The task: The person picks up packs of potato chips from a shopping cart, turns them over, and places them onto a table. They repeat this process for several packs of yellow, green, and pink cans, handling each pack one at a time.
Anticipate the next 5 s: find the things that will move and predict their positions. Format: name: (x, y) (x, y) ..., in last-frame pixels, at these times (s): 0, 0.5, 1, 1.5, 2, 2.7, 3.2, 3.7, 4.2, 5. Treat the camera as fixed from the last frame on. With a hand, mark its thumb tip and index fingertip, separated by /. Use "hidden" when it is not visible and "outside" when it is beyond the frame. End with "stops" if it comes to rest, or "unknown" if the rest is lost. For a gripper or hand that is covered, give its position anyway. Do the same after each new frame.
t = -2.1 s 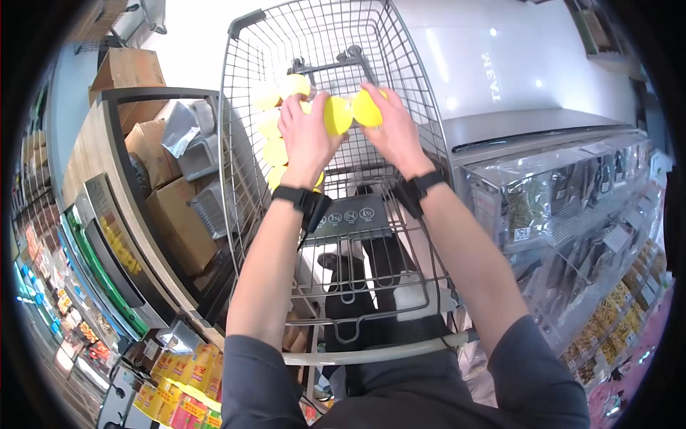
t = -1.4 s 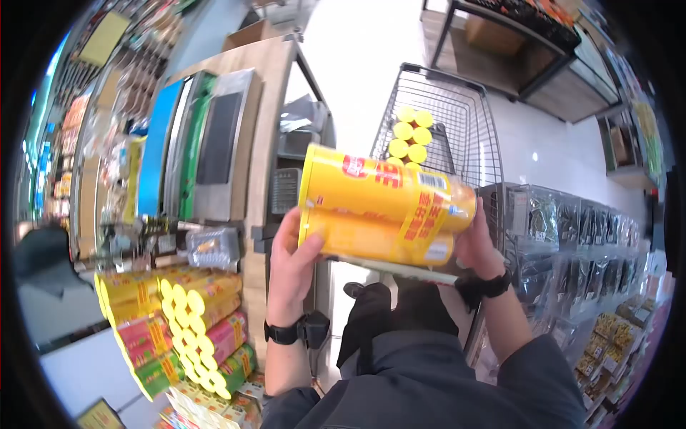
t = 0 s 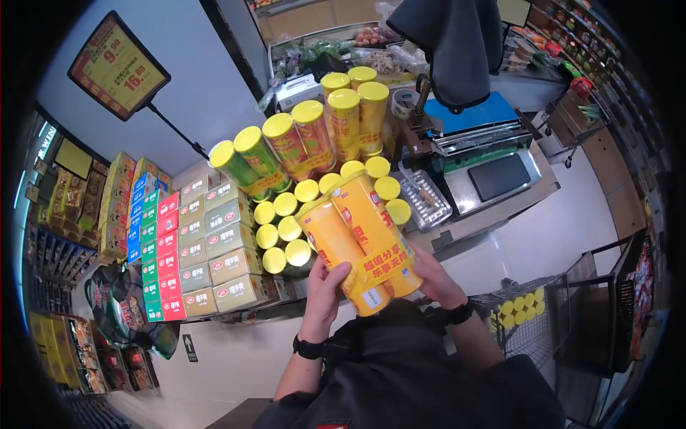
yellow twin pack of chip cans: (359, 242) (399, 213) (373, 201) (380, 213) (387, 205) (392, 196) (406, 211) (387, 212) (380, 209) (373, 221)
left hand: (344, 263)/(341, 245) (391, 248)/(349, 221) (384, 241)/(341, 210) (393, 256)/(365, 222) (376, 251)/(368, 232) (389, 246)/(361, 226) (403, 247)/(382, 223) (379, 236)/(364, 219) (351, 235)/(355, 231) (379, 248)/(360, 226)
right hand: (411, 263)/(393, 242) (425, 246)/(415, 222) (412, 234)/(404, 199) (412, 232)/(391, 220) (431, 221)/(410, 199) (426, 226)/(415, 196) (419, 214)/(397, 217) (421, 212)/(399, 209) (420, 215)/(409, 201) (422, 231)/(411, 206)

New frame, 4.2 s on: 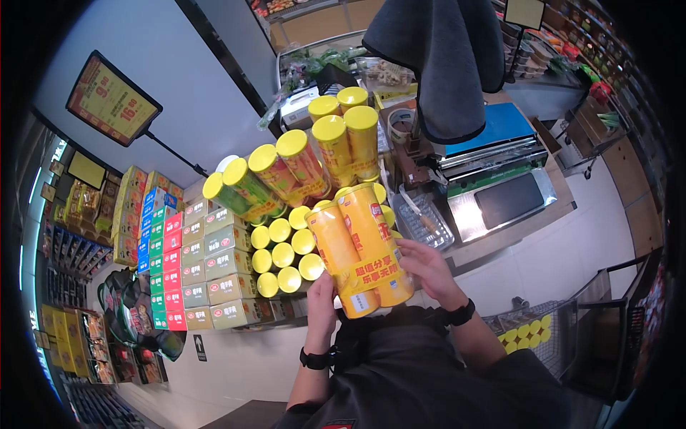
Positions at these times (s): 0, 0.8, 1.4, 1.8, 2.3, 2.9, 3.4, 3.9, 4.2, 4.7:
yellow twin pack of chip cans: (361, 250) (351, 264) (366, 264) (372, 266) (366, 269) (374, 254) (376, 247) (363, 186) (357, 177) (357, 170)
left hand: (330, 276)/(337, 269) (354, 293)/(339, 268) (364, 297)/(346, 269) (347, 280)/(334, 257) (334, 280)/(344, 270) (329, 262)/(334, 248) (371, 282)/(355, 249) (346, 211)/(329, 184) (346, 201)/(329, 176) (347, 193)/(324, 165)
right hand: (403, 259)/(393, 242) (402, 277)/(393, 249) (407, 281)/(400, 247) (411, 281)/(401, 242) (404, 279)/(400, 236) (413, 265)/(400, 244) (397, 268)/(404, 226) (374, 205)/(382, 170) (369, 193)/(379, 160) (370, 184)/(381, 157)

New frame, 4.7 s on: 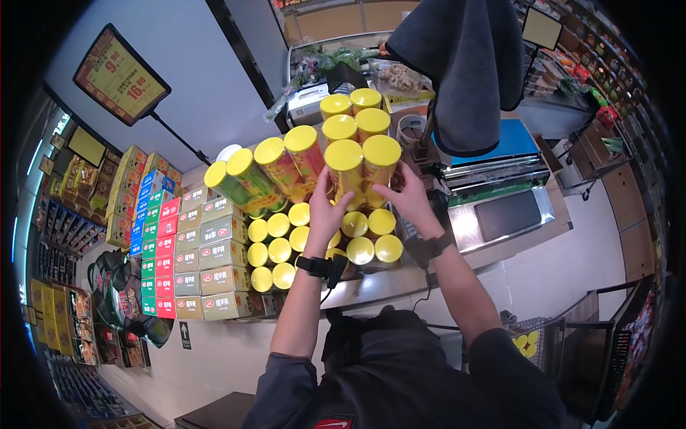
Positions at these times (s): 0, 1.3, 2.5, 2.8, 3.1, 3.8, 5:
pink twin pack of chip cans: (489, 355) (489, 355) (489, 355) (485, 356) (489, 360) (515, 382) (311, 341)
left hand: (352, 194)/(331, 164) (415, 337)/(426, 314) (501, 358)/(498, 353) (490, 348)/(489, 340) (494, 355)/(490, 351) (509, 381)/(521, 364) (299, 348)/(302, 330)
right hand: (377, 187)/(389, 161) (442, 358)/(455, 347) (493, 371)/(489, 371) (486, 369)/(482, 368) (491, 370)/(487, 369) (511, 390)/(520, 385) (324, 377)/(330, 339)

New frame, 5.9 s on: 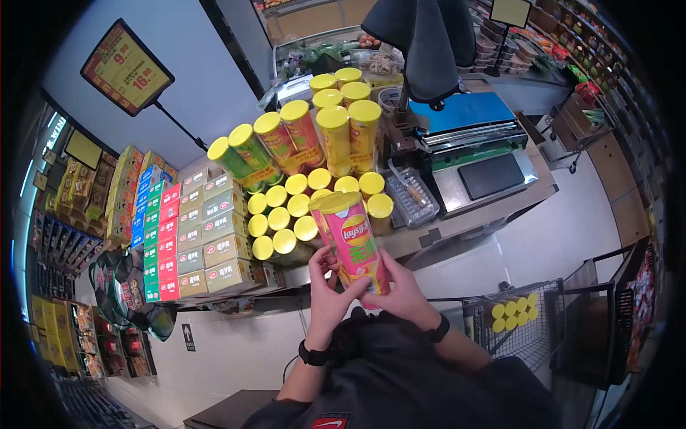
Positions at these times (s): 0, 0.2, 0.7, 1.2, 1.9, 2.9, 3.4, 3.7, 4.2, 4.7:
pink twin pack of chip cans: (352, 245) (360, 246) (344, 249) (309, 233) (262, 254) (293, 230) (263, 243) (275, 245) (282, 227) (303, 239)
left hand: (366, 280)/(332, 248) (366, 281)/(340, 243) (338, 282)/(333, 249) (299, 251)/(295, 229) (270, 263)/(293, 253) (302, 273)/(277, 241) (263, 268)/(264, 246) (258, 276)/(268, 245) (256, 247)/(274, 235) (271, 255)/(278, 245)
right hand: (360, 299)/(372, 248) (371, 304)/(382, 245) (385, 267)/(376, 240) (339, 255)/(339, 228) (307, 272)/(292, 261) (315, 260)/(334, 223) (301, 291)/(295, 257) (317, 258)/(311, 245) (315, 266)/(323, 226) (321, 269)/(323, 232)

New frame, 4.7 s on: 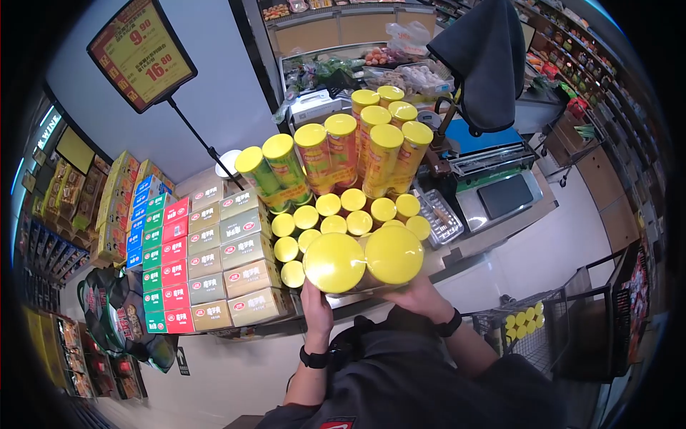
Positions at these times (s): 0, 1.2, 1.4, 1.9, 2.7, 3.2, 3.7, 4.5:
pink twin pack of chip cans: (363, 266) (353, 281) (351, 277) (351, 268) (338, 195) (341, 181) (340, 174) (337, 177)
left hand: (316, 283)/(324, 272) (306, 273)/(335, 265) (314, 274)/(335, 269) (309, 271)/(329, 261) (339, 215)/(318, 194) (339, 200)/(321, 181) (335, 196)/(312, 175) (372, 247)/(363, 229)
right hand: (382, 297)/(384, 257) (387, 252)/(376, 237) (387, 245)/(374, 239) (384, 250)/(376, 238) (364, 213)/(365, 180) (363, 207)/(371, 172) (358, 203)/(371, 170) (384, 267)/(388, 242)

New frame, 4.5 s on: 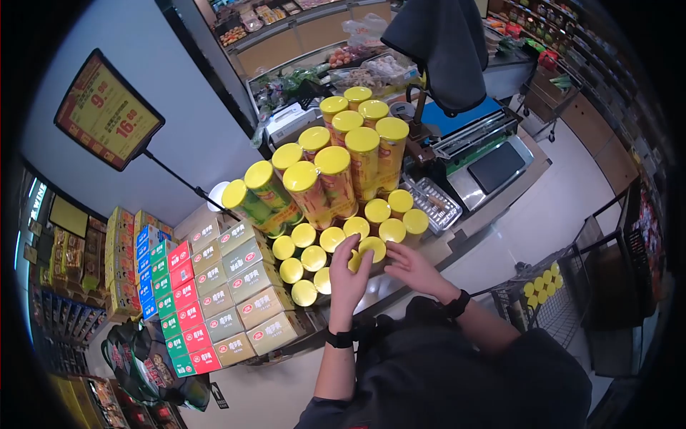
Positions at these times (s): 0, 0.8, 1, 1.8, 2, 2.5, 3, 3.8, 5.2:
pink twin pack of chip cans: (531, 295) (531, 295) (531, 295) (531, 295) (532, 296) (542, 308) (577, 307) (438, 302) (375, 313)
left hand: (371, 254)/(359, 238) (549, 294)/(551, 284) (567, 302)/(568, 292) (547, 288)/(538, 284) (534, 289)/(527, 278) (548, 298)/(544, 296) (570, 317)/(585, 296) (433, 325)/(428, 304) (409, 345)/(372, 311)
right hand: (388, 269)/(388, 243) (540, 290)/(541, 275) (567, 295)/(563, 286) (547, 305)/(541, 307) (540, 303)/(536, 306) (552, 306)/(544, 316) (589, 321)/(586, 319) (456, 338)/(461, 292) (426, 312)/(416, 286)

